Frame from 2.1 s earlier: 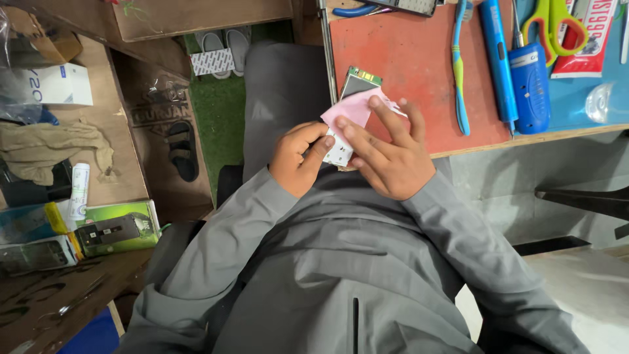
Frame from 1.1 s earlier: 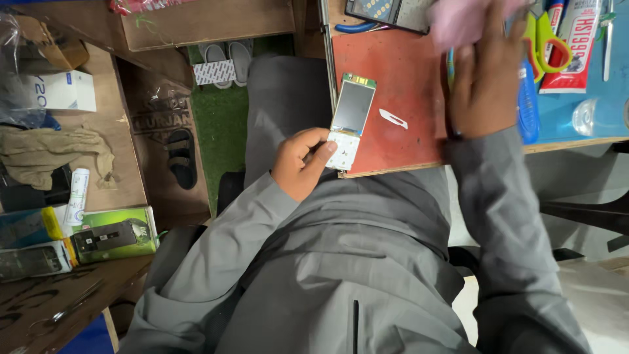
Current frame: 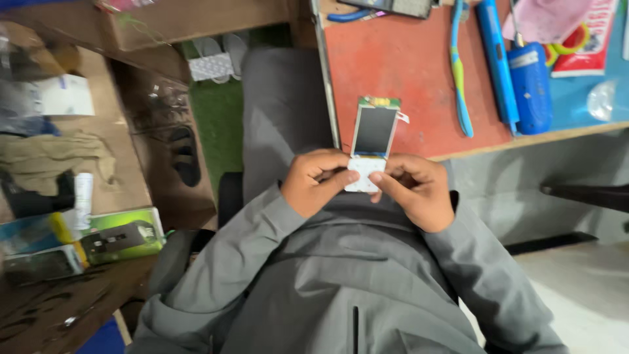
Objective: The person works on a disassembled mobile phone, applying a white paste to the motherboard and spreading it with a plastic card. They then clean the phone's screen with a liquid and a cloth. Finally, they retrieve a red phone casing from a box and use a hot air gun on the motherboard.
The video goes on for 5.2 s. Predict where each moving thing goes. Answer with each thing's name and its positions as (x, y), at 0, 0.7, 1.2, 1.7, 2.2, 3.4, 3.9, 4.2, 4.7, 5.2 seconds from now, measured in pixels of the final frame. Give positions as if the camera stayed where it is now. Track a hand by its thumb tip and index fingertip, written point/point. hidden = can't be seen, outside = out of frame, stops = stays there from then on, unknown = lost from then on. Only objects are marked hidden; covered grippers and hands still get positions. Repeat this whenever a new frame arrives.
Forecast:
phone motherboard with screen: (371, 145) (375, 146) (360, 138) (360, 146) (359, 151) (355, 157) (391, 155) (413, 149) (420, 141) (448, 120)
left hand: (354, 176)/(360, 169) (356, 178)/(361, 172) (351, 165)/(353, 135) (340, 150)/(345, 140) (339, 151)/(344, 141) (332, 142)/(342, 134) (329, 151)/(329, 124) outside outside outside
right hand: (377, 177)/(372, 169) (378, 181)/(373, 176) (377, 174)/(378, 159) (362, 181)/(363, 172) (357, 186)/(363, 168) (367, 189)/(369, 172) (403, 177)/(396, 163) (420, 170)/(413, 154) (425, 159)/(418, 144) (455, 142)/(446, 121)

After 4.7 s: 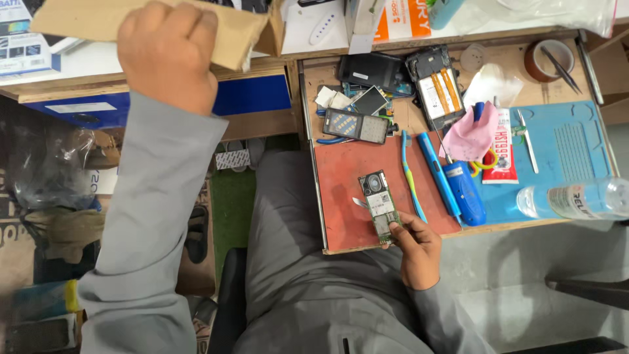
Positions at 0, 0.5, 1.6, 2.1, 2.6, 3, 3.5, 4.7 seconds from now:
phone motherboard with screen: (381, 206) (391, 190) (219, 40) (202, 70) (202, 70) (202, 70) (202, 70) hidden
cardboard box: (187, 18) (231, 20) (254, 39) (248, 40) (240, 31) (231, 36) (236, 28) hidden
red and black keypad phone: hidden hidden outside outside outside outside hidden (434, 192)
left hand: (188, 52)/(204, 22) (228, 78)/(233, 50) (285, 128)/(283, 110) (286, 124)/(282, 106) (282, 118)/(277, 101) (280, 109)/(273, 89) (286, 79)/(280, 53) (368, 181)/(370, 155)
right hand: (394, 225)/(389, 214) (412, 211)/(404, 196) (312, 66)/(305, 45) (256, 1)/(253, 0) outside outside unknown

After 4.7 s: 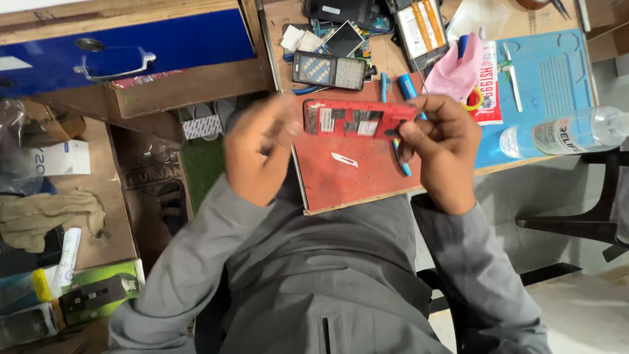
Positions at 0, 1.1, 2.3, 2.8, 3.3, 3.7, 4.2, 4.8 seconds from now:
red and black keypad phone: (359, 120) (334, 128) (335, 131) (335, 135) (336, 133) (325, 120) (326, 141) (327, 138)
blue electric screwdriver: (408, 90) (408, 90) (408, 90) (408, 90) (408, 90) (408, 90) (387, 102) (394, 102)
left hand: (292, 121)/(288, 90) (314, 151)/(315, 133) (325, 162)/(317, 160) (325, 162)/(324, 147) (324, 160)/(327, 147) (309, 146)/(312, 129) (318, 162)/(319, 152) (310, 160)/(315, 149)
right hand: (406, 124)/(409, 107) (377, 162)/(382, 146) (339, 159)/(353, 141) (345, 156)/(339, 151) (355, 156)/(350, 147) (412, 127)/(419, 111) (398, 124)/(412, 114) (427, 130)/(446, 113)

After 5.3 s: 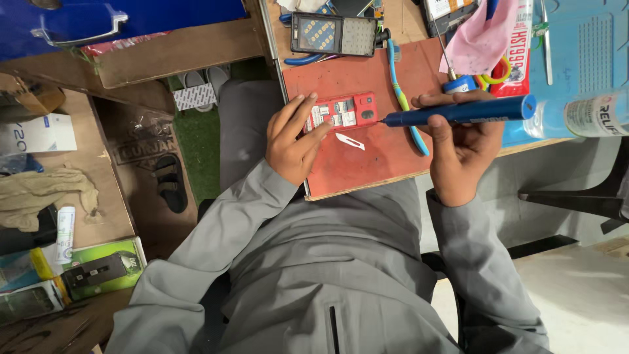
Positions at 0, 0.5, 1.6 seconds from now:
blue electric screwdriver: (460, 112) (449, 108) (428, 108)
right hand: (433, 115)/(457, 102) (419, 105)/(442, 95) (413, 109)/(415, 98)

